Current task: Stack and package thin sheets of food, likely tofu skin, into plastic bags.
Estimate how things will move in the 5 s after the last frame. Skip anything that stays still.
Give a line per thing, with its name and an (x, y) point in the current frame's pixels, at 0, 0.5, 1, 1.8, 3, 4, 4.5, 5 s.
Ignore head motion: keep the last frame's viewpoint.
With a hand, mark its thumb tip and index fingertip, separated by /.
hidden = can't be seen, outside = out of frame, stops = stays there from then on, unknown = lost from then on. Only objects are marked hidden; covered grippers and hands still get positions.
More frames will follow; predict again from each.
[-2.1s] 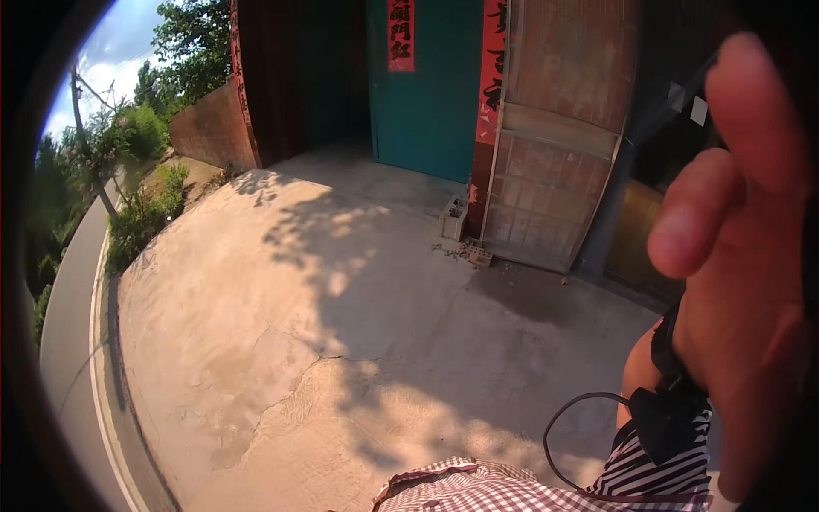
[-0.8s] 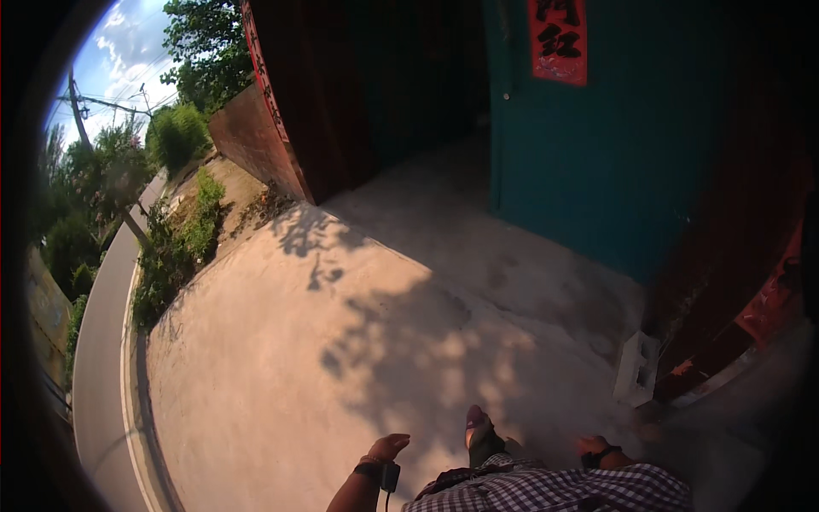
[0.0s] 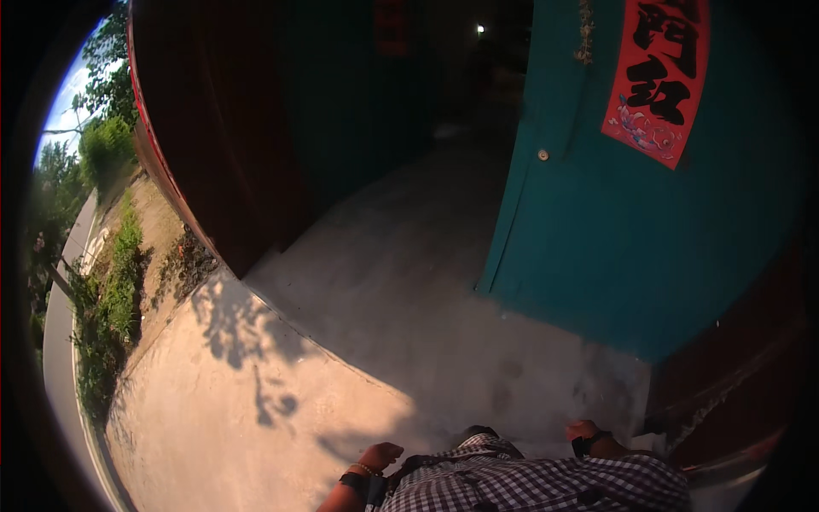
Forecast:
left hand: (402, 453)/(403, 450) (357, 339)/(356, 340) (373, 222)/(369, 226) (438, 153)/(436, 155) (521, 114)/(519, 116) (564, 92)/(565, 93) stops
right hand: (570, 428)/(568, 430) (500, 303)/(502, 308) (489, 206)/(490, 211) (534, 149)/(534, 152) (584, 72)/(584, 72) (568, 97)/(567, 98) (563, 91)/(562, 93) (563, 90)/(562, 92)

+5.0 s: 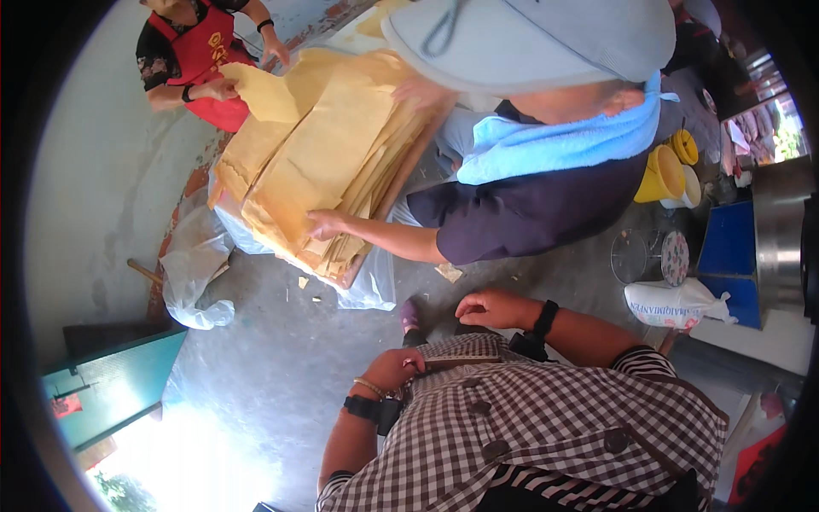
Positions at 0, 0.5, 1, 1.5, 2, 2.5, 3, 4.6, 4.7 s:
left hand: (414, 370)/(420, 369) (438, 357)/(447, 351) (443, 350)/(438, 348) (438, 350)/(438, 346) (431, 352)/(431, 347) (403, 338)/(403, 333) (438, 370)/(435, 364) (391, 331)/(384, 329) (397, 339)/(388, 336)
right hand: (467, 323)/(463, 318) (480, 335)/(473, 330) (481, 340)/(478, 343) (474, 327)/(468, 330) (468, 335)/(465, 340) (459, 333)/(454, 330) (520, 333)/(514, 331) (483, 163)/(477, 175) (484, 154)/(478, 166)

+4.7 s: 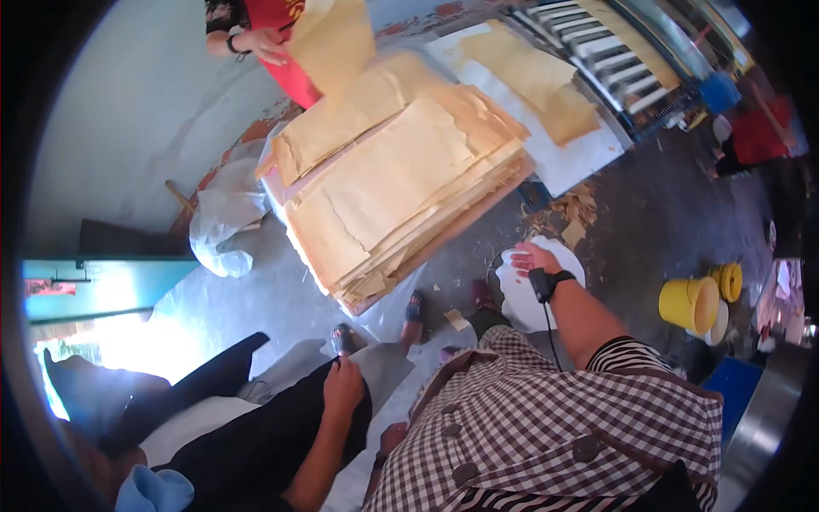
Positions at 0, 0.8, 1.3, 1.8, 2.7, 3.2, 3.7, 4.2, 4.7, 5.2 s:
thin yellow food sheet: (333, 45) (333, 45) (333, 45) (333, 45) (352, 158) (401, 186) (382, 195) stops
thin yellow food sheet: hidden hidden hidden hidden hidden hidden hidden (322, 105) (322, 105) (326, 43)
left hand: (376, 386)/(370, 379) (235, 406)/(191, 386) unknown
right hand: (529, 241)/(518, 249) (354, 222)/(358, 229) (333, 229)/(339, 234) (371, 206)/(374, 212) (474, 125)/(453, 148) (486, 139)/(488, 144) (423, 127)/(433, 130) (391, 133)/(383, 122) (398, 114)/(399, 104) (428, 176)/(424, 195)

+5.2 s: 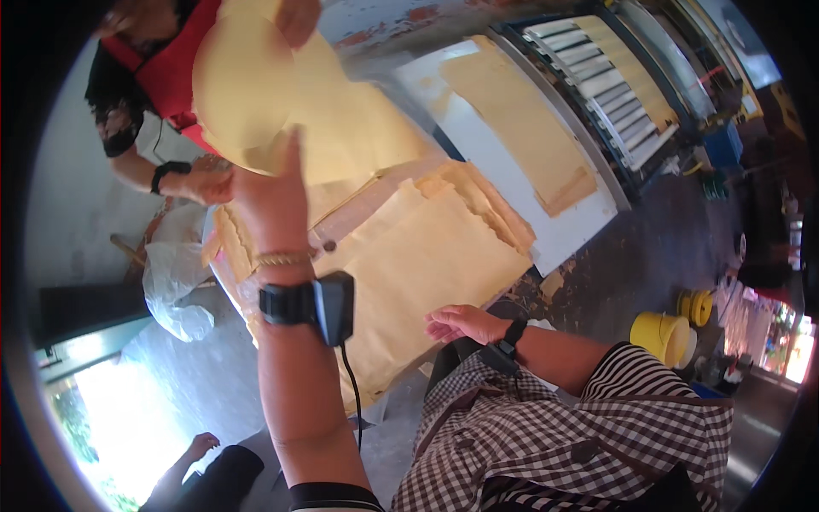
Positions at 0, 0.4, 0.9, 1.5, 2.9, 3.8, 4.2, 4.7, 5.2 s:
thin yellow food sheet: (288, 96) (244, 144) (266, 296) (398, 293) (315, 371) stops
thin yellow food sheet: hidden hidden hidden (293, 191) (293, 191) (442, 295) (444, 290) (426, 275) (409, 277)
left hand: (299, 134)/(270, 122) (303, 124)/(270, 100) (227, 410)/(220, 393) (333, 378)/(329, 373) (334, 340)/(296, 318) (431, 372)/(428, 352) (455, 340)/(463, 317) (332, 310)/(315, 305) (308, 280)/(299, 274)
right hand: (437, 313)/(429, 323) (408, 243)/(361, 276) (428, 241)/(411, 241) (518, 241)/(507, 229) (409, 279)/(404, 260) (518, 248)/(478, 258) (552, 268)/(511, 282) (560, 258)/(529, 266) (534, 256)/(531, 246)

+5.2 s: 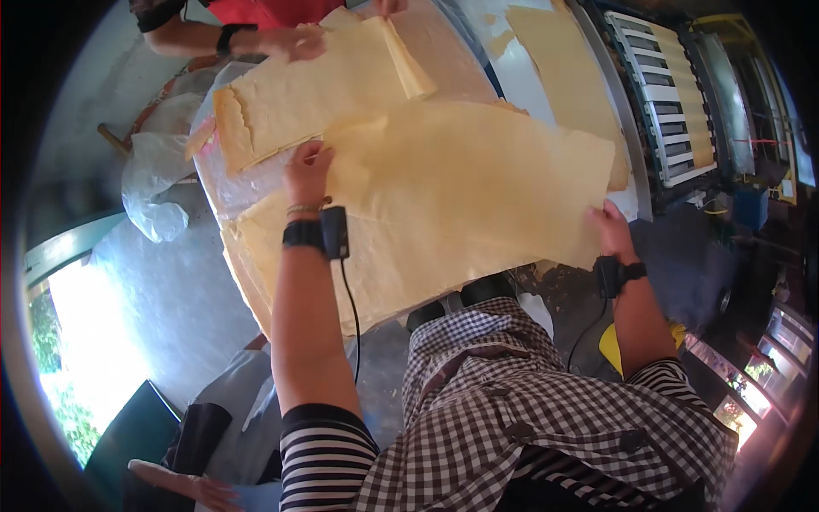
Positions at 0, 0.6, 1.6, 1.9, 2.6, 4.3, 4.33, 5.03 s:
thin yellow food sheet: (461, 186) (389, 232) (429, 216) (429, 216) (429, 216) hidden hidden hidden
thin yellow food sheet: hidden (323, 83) (323, 83) (323, 83) (229, 243) (402, 238) (404, 236) (415, 232)
left hand: (332, 160)/(323, 151) (285, 293)/(268, 284) (395, 173)/(402, 170) (323, 144)/(293, 149) (259, 386)/(199, 336) (294, 313)/(291, 309) (297, 314)/(293, 311) (292, 320)/(292, 320)
right hand: (590, 212)/(587, 202) (524, 212)/(528, 199) (499, 126)/(494, 123) (526, 121)/(520, 120) (534, 159)/(504, 195) (565, 196)/(561, 193) (562, 198)/(559, 196) (555, 212)/(555, 211)

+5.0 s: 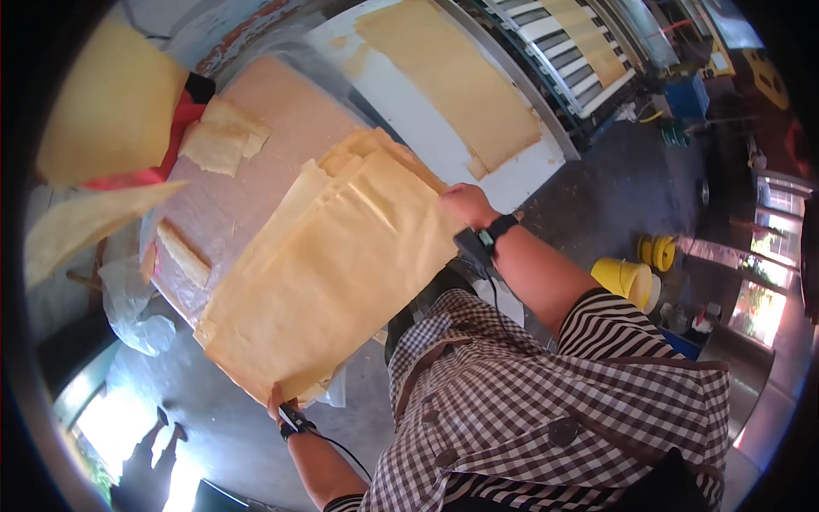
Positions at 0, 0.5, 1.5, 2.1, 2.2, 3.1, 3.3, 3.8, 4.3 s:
thin yellow food sheet: (335, 275) (297, 292) stops
large clear plastic bag: (333, 388) (330, 385) (350, 361) (345, 380) (325, 407) (404, 341) (391, 383) (356, 387) (392, 354)
left hand: (275, 386)/(277, 385) (266, 400)/(279, 401) (378, 364)/(374, 360) (349, 377)/(354, 370) (332, 385)/(338, 379) (356, 406)/(359, 399) (323, 492)/(322, 479) (303, 477)/(305, 462) (334, 443)/(338, 430)
right hand: (446, 204)/(448, 201) (478, 215)/(476, 219) (443, 232)/(436, 241) (467, 215)/(446, 218) (467, 221)/(444, 227) (460, 263)/(455, 270) (485, 263)/(479, 284) (405, 275)/(399, 292) (494, 249)/(492, 251)

